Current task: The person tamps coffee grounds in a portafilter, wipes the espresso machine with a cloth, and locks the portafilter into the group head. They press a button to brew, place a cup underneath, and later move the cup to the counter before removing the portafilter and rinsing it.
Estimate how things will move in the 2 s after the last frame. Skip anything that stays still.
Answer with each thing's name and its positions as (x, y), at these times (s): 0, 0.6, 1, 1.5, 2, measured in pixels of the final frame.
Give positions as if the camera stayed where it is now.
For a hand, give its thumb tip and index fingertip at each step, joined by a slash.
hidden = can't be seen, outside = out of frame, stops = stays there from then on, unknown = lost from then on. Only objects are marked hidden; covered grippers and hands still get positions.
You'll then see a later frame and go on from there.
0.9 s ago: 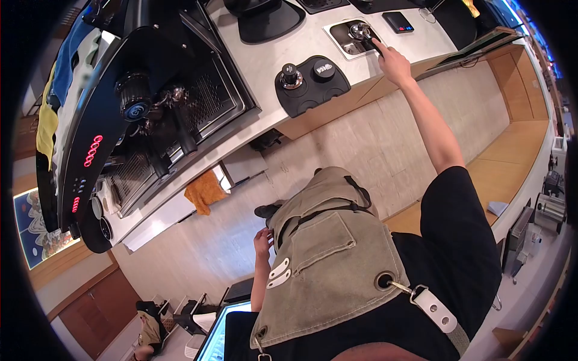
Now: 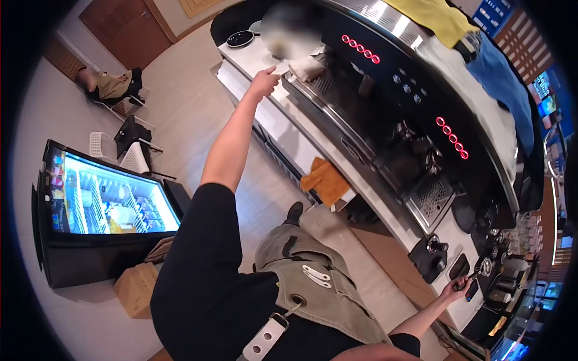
metal portafilter with black handle: (478, 272) (464, 272) (466, 279) (462, 279) (472, 290)
left hand: (280, 76)/(277, 69) (247, 102)/(252, 103) (269, 212)/(268, 214) (291, 210)/(291, 209) (293, 220)/(292, 218)
right hand: (471, 280)/(468, 279) (461, 280)/(462, 278) (456, 286)/(461, 285) (449, 288)/(459, 284) (458, 303)/(464, 294)

